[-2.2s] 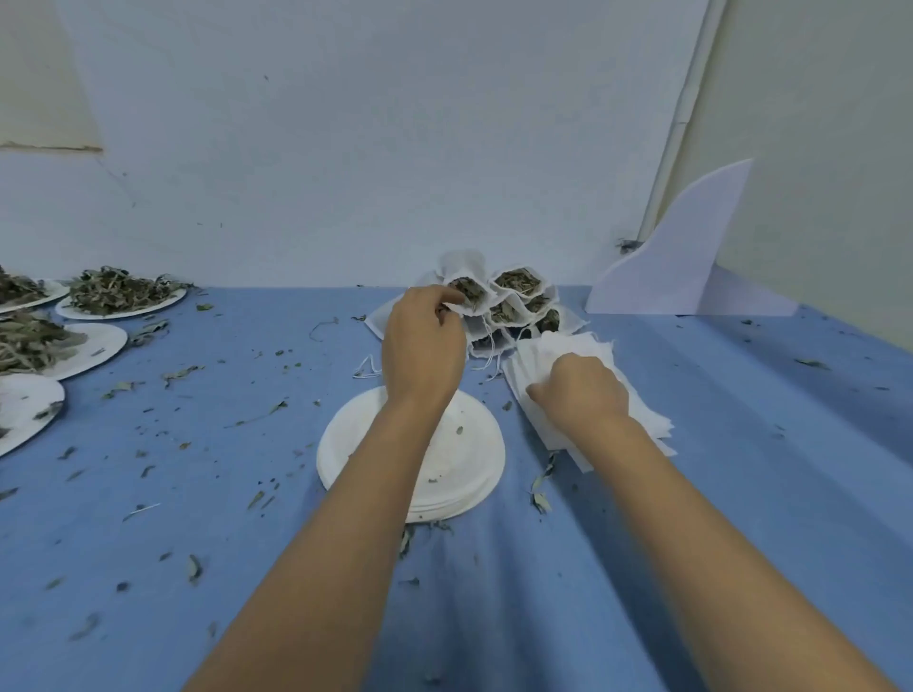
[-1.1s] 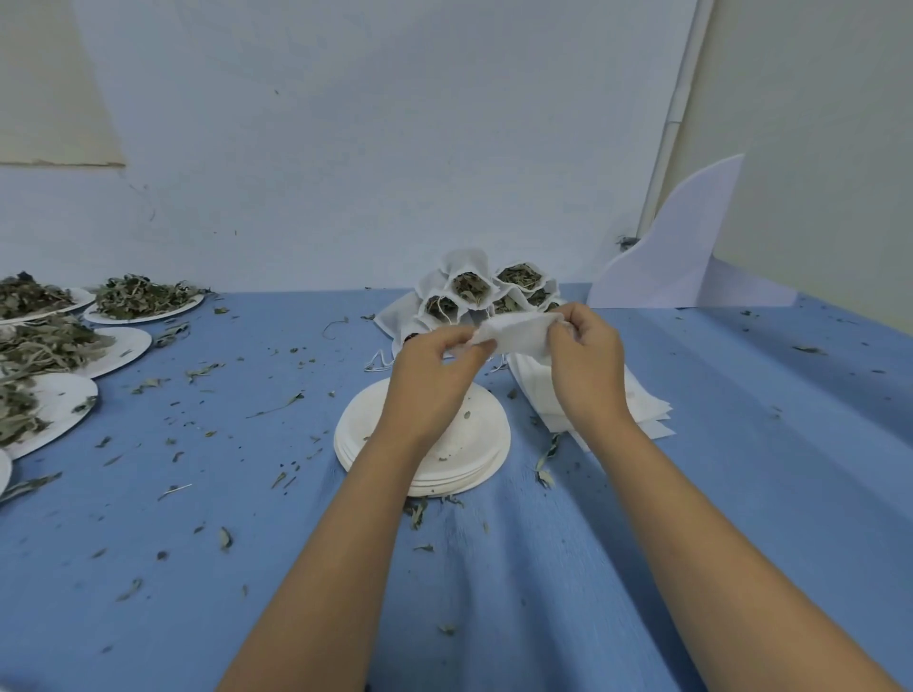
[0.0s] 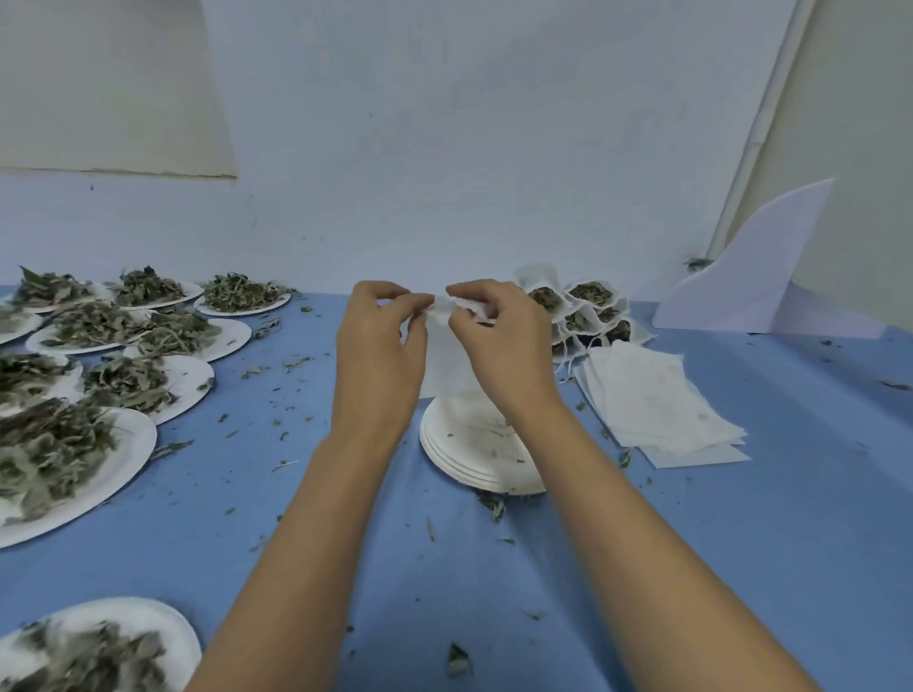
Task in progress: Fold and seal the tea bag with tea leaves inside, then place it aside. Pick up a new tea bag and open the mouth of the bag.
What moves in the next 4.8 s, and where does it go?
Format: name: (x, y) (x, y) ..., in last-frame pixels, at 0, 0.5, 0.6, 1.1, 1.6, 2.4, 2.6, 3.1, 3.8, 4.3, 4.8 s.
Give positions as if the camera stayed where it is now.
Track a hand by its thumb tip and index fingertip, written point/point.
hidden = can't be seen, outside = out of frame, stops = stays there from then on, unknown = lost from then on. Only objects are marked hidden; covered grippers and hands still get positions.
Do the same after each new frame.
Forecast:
white drawstring tea bag: (445, 350) (429, 360) (427, 362) (414, 354) (377, 375) (266, 358) (287, 359) (344, 329) (407, 356) (440, 336) (442, 327)
white paper plate: (97, 659) (97, 659) (97, 659) (97, 659) (97, 659) (150, 652) (240, 582) (401, 450) (504, 421) (498, 430) (498, 430)
large bunch of dry tea leaves: (93, 661) (93, 661) (93, 661) (93, 661) (93, 661) (180, 623) (242, 569) (402, 441) (508, 415) (492, 429) (492, 429)
left hand: (413, 307)/(425, 288) (387, 329)/(396, 327) (386, 333)/(392, 328) (395, 349)/(387, 335) (348, 308)/(350, 315) (216, 276)/(223, 280) (239, 276)/(246, 282) (292, 253)/(299, 260) (357, 315)/(359, 328) (381, 298)/(380, 310) (421, 307)/(423, 312)
right hand: (459, 312)/(446, 290) (455, 348)/(428, 342) (446, 341)/(422, 335) (404, 372)/(423, 364) (372, 351)/(389, 353) (241, 534)/(270, 525) (318, 485)/(336, 484) (475, 404)/(473, 407) (569, 396)/(567, 401) (541, 322)/(530, 318) (446, 314)/(453, 323)

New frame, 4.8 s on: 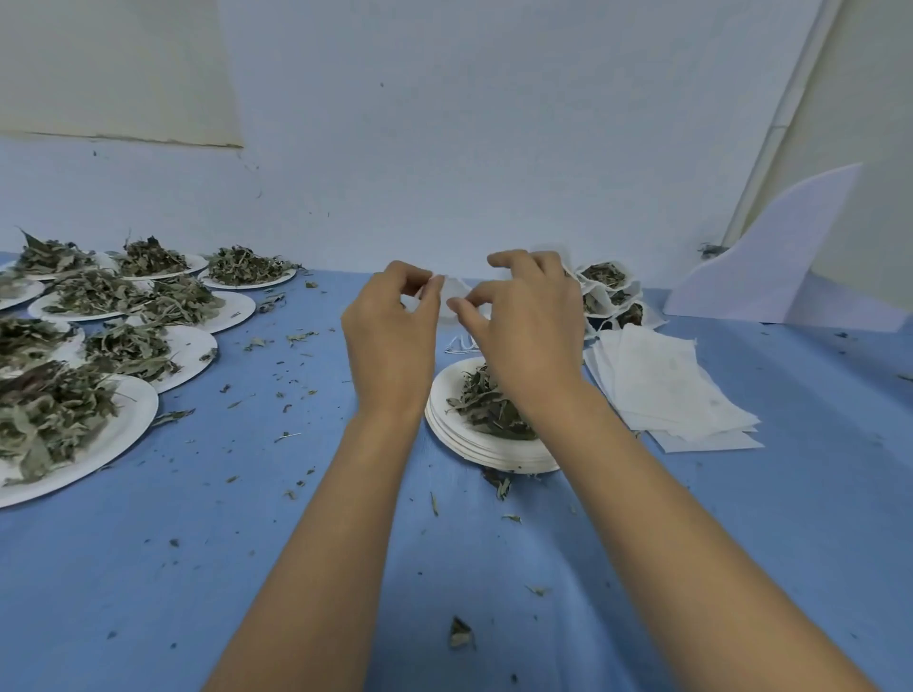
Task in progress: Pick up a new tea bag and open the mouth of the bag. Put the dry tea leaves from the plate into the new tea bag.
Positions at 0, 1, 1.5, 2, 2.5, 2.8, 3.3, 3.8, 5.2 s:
white drawstring tea bag: (452, 300) (465, 315) (448, 342) (458, 342) (455, 340) (461, 344) (466, 339) (469, 329) (445, 303)
large bunch of dry tea leaves: (492, 402) (492, 402) (492, 402) (492, 402) (510, 403) (511, 401) (544, 358) (511, 346) (510, 368)
left hand: (431, 277)/(432, 283) (481, 333)/(474, 320) (443, 307)/(448, 312) (441, 310)/(449, 315) (437, 307)/(438, 314) (445, 312)/(447, 319) (444, 317)/(446, 322) (468, 310)/(473, 321) (501, 348)/(472, 343)
right hand: (457, 285)/(463, 296) (449, 328)/(468, 337) (461, 333)/(454, 323) (487, 350)/(487, 324) (498, 392)/(484, 372) (519, 380)/(495, 368) (531, 331)/(531, 310) (501, 334)/(500, 312) (518, 334)/(493, 322)

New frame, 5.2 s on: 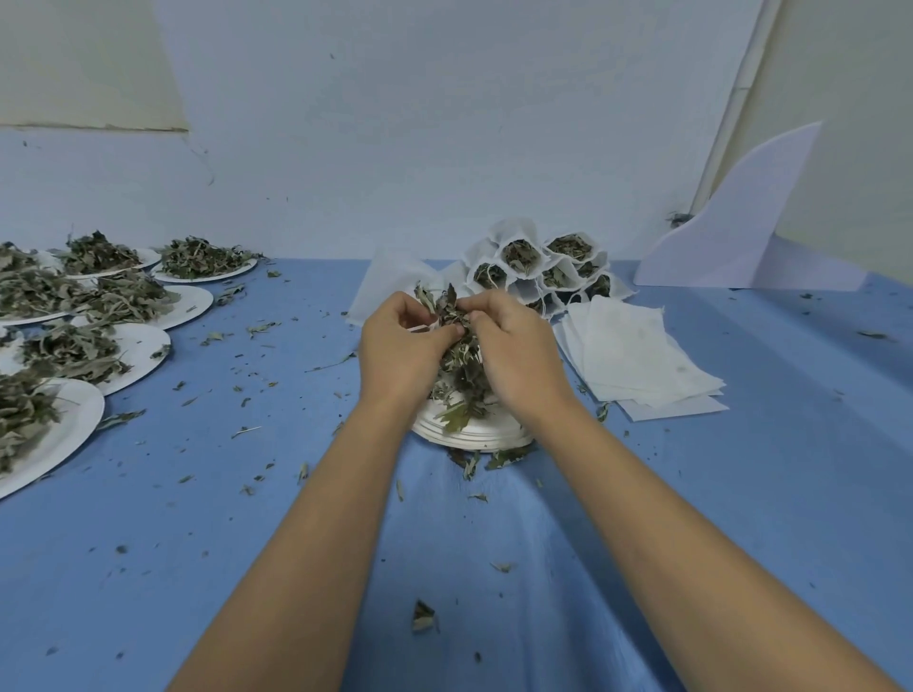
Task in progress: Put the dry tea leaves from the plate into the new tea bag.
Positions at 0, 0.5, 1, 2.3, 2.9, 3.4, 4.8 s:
white drawstring tea bag: (401, 282) (435, 271) (406, 263) (409, 261) (400, 253) (421, 257) (446, 285)
large bunch of dry tea leaves: (456, 342) (476, 338) (458, 336) (449, 336) (444, 312) (463, 319) (447, 328)
left hand: (463, 326)/(431, 322) (469, 342)/(454, 337) (446, 320)/(427, 323) (435, 330)/(423, 318) (437, 314)/(420, 299) (469, 318)/(435, 305) (428, 315)/(430, 308)
right hand: (478, 310)/(453, 299) (470, 289)/(456, 262) (466, 308)/(457, 293) (466, 325)/(443, 282) (464, 311)/(449, 288) (466, 318)/(472, 260) (451, 323)/(457, 319)

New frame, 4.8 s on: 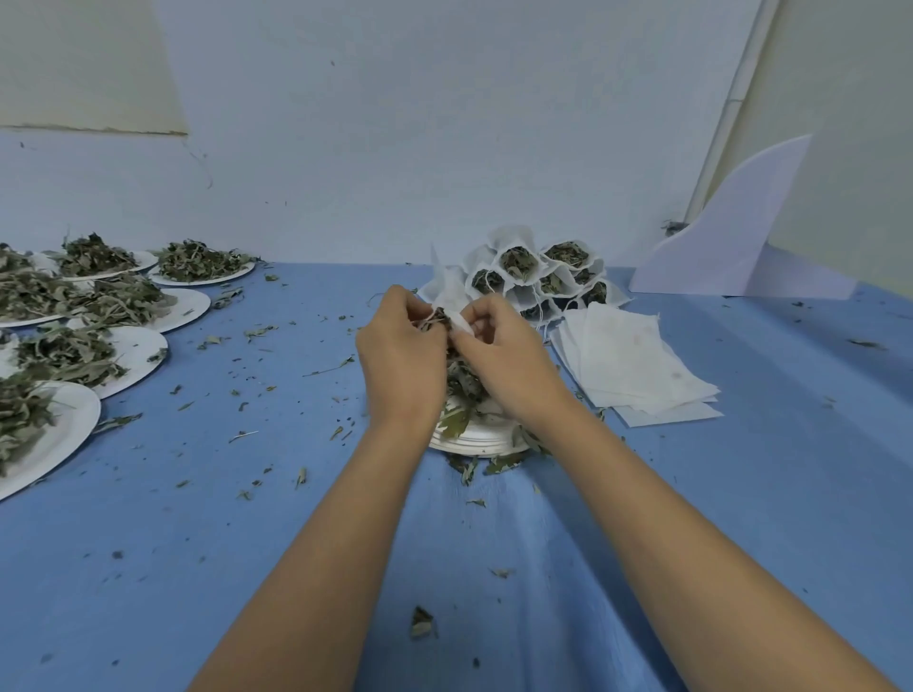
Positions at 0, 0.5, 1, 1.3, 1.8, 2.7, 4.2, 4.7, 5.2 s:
white drawstring tea bag: (445, 291) (472, 303) (469, 301) (444, 308) (451, 300) (421, 318) (470, 322) (455, 318) (447, 317)
large bunch of dry tea leaves: (449, 335) (474, 315) (480, 336) (452, 335) (464, 329) (433, 342) (481, 330) (456, 325) (447, 326)
left hand: (427, 321)/(430, 314) (459, 315)/(466, 306) (460, 336)/(469, 326) (431, 333)/(430, 321) (454, 320)/(442, 309) (398, 331)/(399, 316) (485, 353)/(483, 302) (461, 322)/(444, 312) (448, 318)/(427, 307)
right hand: (450, 329)/(456, 325) (462, 326)/(484, 314) (491, 338)/(489, 324) (460, 337)/(461, 328) (478, 320)/(477, 317) (448, 341)/(444, 334) (489, 326)/(492, 320) (471, 322)/(473, 315) (464, 320)/(468, 312)

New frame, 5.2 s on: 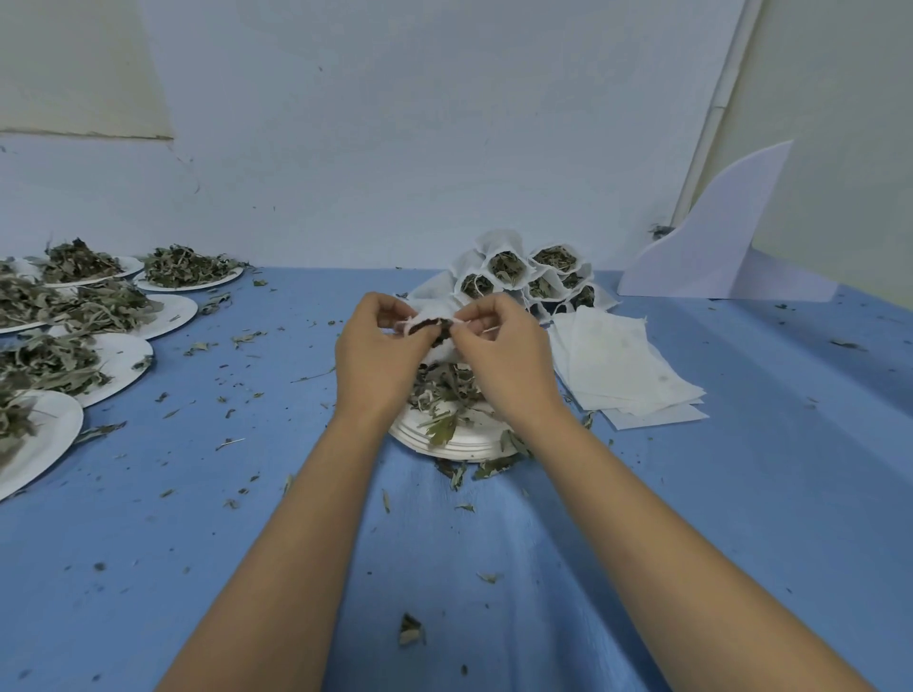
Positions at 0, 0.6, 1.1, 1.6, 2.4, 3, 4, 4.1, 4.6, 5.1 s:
white drawstring tea bag: (435, 322) (447, 317) (427, 315) (414, 313) (417, 314) (415, 317) (408, 318) (407, 318) (403, 318) (395, 318)
large bunch of dry tea leaves: (435, 331) (448, 324) (427, 316) (416, 313) (418, 314) (416, 317) (409, 318) (409, 318) (405, 320) (396, 319)
left hand: (436, 323)/(414, 313) (441, 303)/(430, 305) (406, 303)/(400, 304) (394, 305)/(386, 304) (395, 308)/(388, 307) (391, 308)/(384, 309) (385, 307)/(378, 311) (385, 307)/(377, 310) (379, 308)/(371, 311) (371, 307)/(363, 314)
right hand: (452, 325)/(456, 317) (456, 317)/(473, 308) (501, 455)/(499, 428) (461, 379)/(458, 355) (487, 478)/(469, 468) (501, 475)/(487, 463) (452, 481)/(422, 474) (444, 481)/(423, 474) (464, 370)/(449, 344) (412, 409)/(415, 350)

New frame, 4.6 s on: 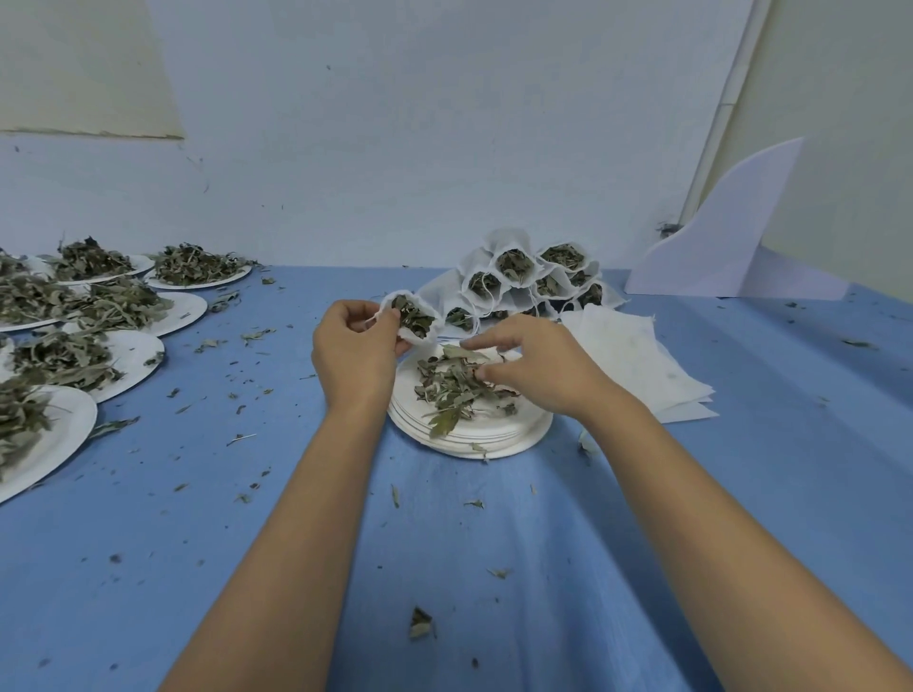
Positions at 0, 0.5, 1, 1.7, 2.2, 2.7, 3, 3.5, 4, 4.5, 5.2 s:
white drawstring tea bag: (412, 315) (404, 315) (402, 316) (362, 307) (378, 310) (392, 311) (409, 312) (437, 304) (419, 326) (399, 334) (381, 328)
large bunch of dry tea leaves: (414, 317) (405, 317) (403, 316) (362, 306) (380, 310) (394, 310) (410, 312) hidden hidden hidden hidden
small bunch of dry tea leaves: (456, 388) (448, 384) (444, 378) (444, 374) (442, 376) (443, 377) (488, 345) (475, 336) (504, 352) (480, 340) (455, 332)
left hand: (388, 305)/(381, 308) (380, 304)/(373, 311) (376, 305)/(369, 310) (336, 300)/(327, 306) (351, 304)/(344, 308) (370, 302)/(362, 309) (387, 301)/(383, 313) (437, 300)/(436, 315) (492, 359)/(483, 335) (477, 353)/(454, 337) (439, 336)/(432, 336)
right hand: (472, 367)/(457, 341) (420, 406)/(423, 348) (427, 356)/(429, 327) (430, 355)/(428, 328) (456, 381)/(440, 357) (468, 371)/(448, 366) (489, 335)/(478, 327) (473, 327)/(463, 313) (495, 329)/(477, 323) (476, 326)/(469, 354) (457, 342)/(437, 332)

